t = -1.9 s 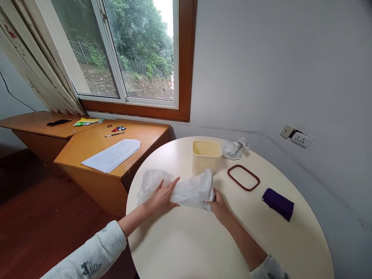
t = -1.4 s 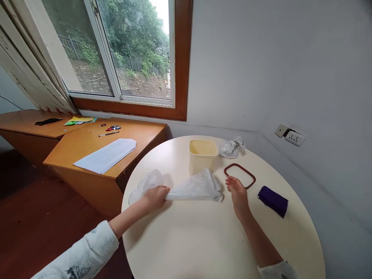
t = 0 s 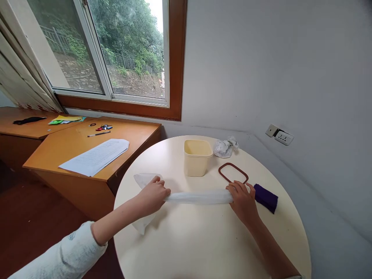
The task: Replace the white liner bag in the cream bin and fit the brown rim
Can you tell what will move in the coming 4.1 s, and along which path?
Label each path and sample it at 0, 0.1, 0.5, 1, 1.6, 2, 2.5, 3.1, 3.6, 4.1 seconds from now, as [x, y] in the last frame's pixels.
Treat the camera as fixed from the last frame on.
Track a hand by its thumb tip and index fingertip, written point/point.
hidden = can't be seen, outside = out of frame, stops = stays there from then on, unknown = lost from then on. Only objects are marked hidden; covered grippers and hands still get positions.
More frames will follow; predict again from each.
white plastic liner bag: [183, 197] [183, 195] [178, 184] [194, 202] [213, 176] [228, 136] [231, 135] [208, 134] [205, 135] [202, 131]
cream plastic bin: [197, 158] [197, 158] [197, 158] [197, 158] [197, 158] [197, 158] [197, 158] [196, 159] [198, 167] [198, 167]
left hand: [162, 198]/[163, 204] [160, 196]/[163, 201] [160, 188]/[161, 195] [163, 209]/[165, 214] [164, 178]/[173, 175] [184, 143]/[184, 128] [187, 149]/[188, 144] [190, 158]/[189, 158] [192, 142]/[191, 147] [199, 124]/[198, 125]
right hand: [236, 197]/[226, 190] [238, 196]/[230, 186] [223, 214]/[218, 209] [227, 185]/[211, 181] [260, 167]/[261, 163] [276, 135]/[283, 131] [271, 121]/[277, 117] [216, 118]/[220, 114] [212, 124]/[212, 116] [232, 124]/[214, 115]

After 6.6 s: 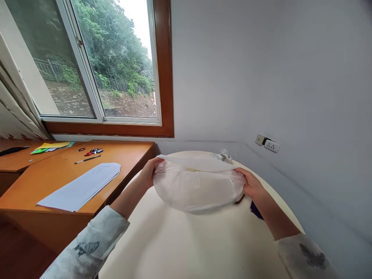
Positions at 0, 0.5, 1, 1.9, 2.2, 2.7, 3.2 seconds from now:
white plastic liner bag: [198, 184] [195, 179] [193, 187] [194, 191] [194, 197] stops
right hand: [233, 169]/[232, 170] [218, 167]/[216, 169] [219, 185]/[223, 189] [208, 187]/[217, 169] [196, 196]/[204, 178] [194, 200]/[202, 182] [208, 187]/[210, 170]

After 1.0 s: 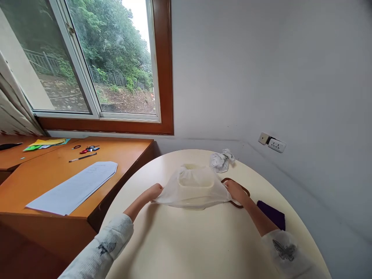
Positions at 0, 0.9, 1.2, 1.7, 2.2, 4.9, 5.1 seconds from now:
white plastic liner bag: [194, 190] [195, 196] [195, 201] [194, 201] [193, 206] [196, 218] [197, 222]
cream plastic bin: [195, 188] [195, 188] [196, 187] [195, 186] [195, 193] [200, 205] [203, 206]
left hand: [167, 195]/[162, 195] [187, 197]/[174, 170] [193, 204]/[184, 176] [192, 207]/[187, 181] [185, 190]/[185, 177] [197, 231]/[195, 236] [199, 233]/[198, 238]
right hand: [222, 188]/[225, 192] [211, 192]/[220, 172] [197, 201]/[205, 181] [195, 205]/[203, 185] [211, 193]/[213, 174] [186, 203]/[185, 196] unknown

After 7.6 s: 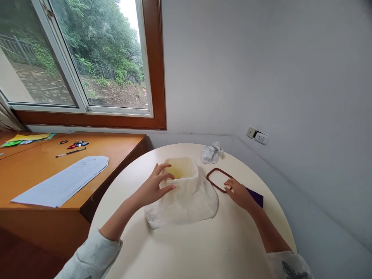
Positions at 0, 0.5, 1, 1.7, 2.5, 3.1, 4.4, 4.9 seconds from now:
brown bin rim: [221, 181] [220, 179] [221, 171] [175, 154] [174, 161] [175, 163] [173, 164] [168, 147]
left hand: [175, 187]/[174, 183] [169, 172]/[168, 181] [163, 153]/[164, 154] [161, 151]/[161, 142] [164, 157]/[165, 149] [167, 161]/[172, 157] [165, 155]/[167, 153] [151, 147]/[152, 145]
right hand: [227, 187]/[224, 187] [223, 190]/[221, 190] [227, 182]/[225, 182] [200, 170]/[194, 171] [192, 176]/[189, 177] [192, 177]/[190, 163] [193, 179]/[188, 163] [188, 175]/[185, 175]

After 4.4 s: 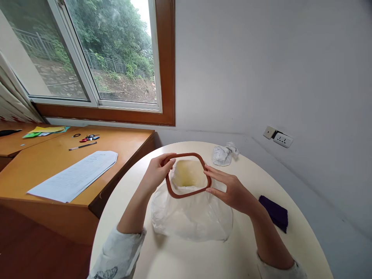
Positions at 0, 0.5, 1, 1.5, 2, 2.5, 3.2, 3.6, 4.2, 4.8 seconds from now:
white plastic liner bag: [191, 211] [191, 211] [191, 211] [191, 211] [191, 211] [191, 211] [191, 211] [193, 211] [190, 213] [217, 204]
cream plastic bin: [190, 191] [190, 191] [190, 191] [190, 191] [190, 191] [190, 191] [190, 191] [193, 191] [190, 192] [222, 187]
brown bin rim: [188, 175] [184, 154] [195, 163] [191, 170] [193, 166] [193, 171] [193, 174] [194, 174] [190, 175] [226, 168]
left hand: [176, 159]/[178, 155] [161, 150]/[162, 146] [182, 160]/[180, 154] [173, 156]/[176, 151] [177, 164]/[179, 157] [178, 171]/[177, 178] [173, 180]/[179, 171] [173, 180]/[179, 172] [176, 170]/[179, 162] [185, 190]/[184, 179]
right hand: [209, 190]/[203, 170] [206, 187]/[200, 186] [209, 178]/[207, 188] [215, 173]/[215, 160] [218, 166]/[214, 156] [215, 169]/[210, 159] [213, 171]/[208, 163] [214, 173]/[207, 164] [207, 190]/[202, 181] [229, 185]/[226, 183]

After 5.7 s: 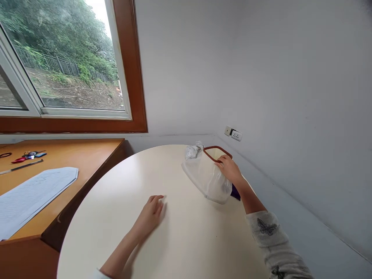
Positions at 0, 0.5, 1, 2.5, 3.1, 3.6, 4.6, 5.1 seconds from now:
white plastic liner bag: [209, 177] [210, 179] [210, 179] [210, 179] [207, 177] [207, 184] [171, 215] [170, 215]
cream plastic bin: [215, 170] [217, 173] [217, 173] [217, 173] [215, 170] [213, 175] [173, 196] [173, 197]
brown bin rim: [218, 154] [218, 155] [218, 155] [218, 155] [218, 154] [215, 157] [173, 180] [173, 180]
left hand: [163, 202]/[166, 199] [156, 209]/[159, 193] [162, 235]/[166, 211] [162, 233]/[166, 210] [161, 231]/[166, 210] [161, 225]/[166, 208] unknown
right hand: [217, 162]/[216, 162] [210, 169]/[207, 160] [183, 226]/[178, 207] [183, 223]/[177, 208] [212, 161]/[212, 155] [212, 164]/[212, 168] [183, 195]/[178, 195] [181, 193]/[177, 195]

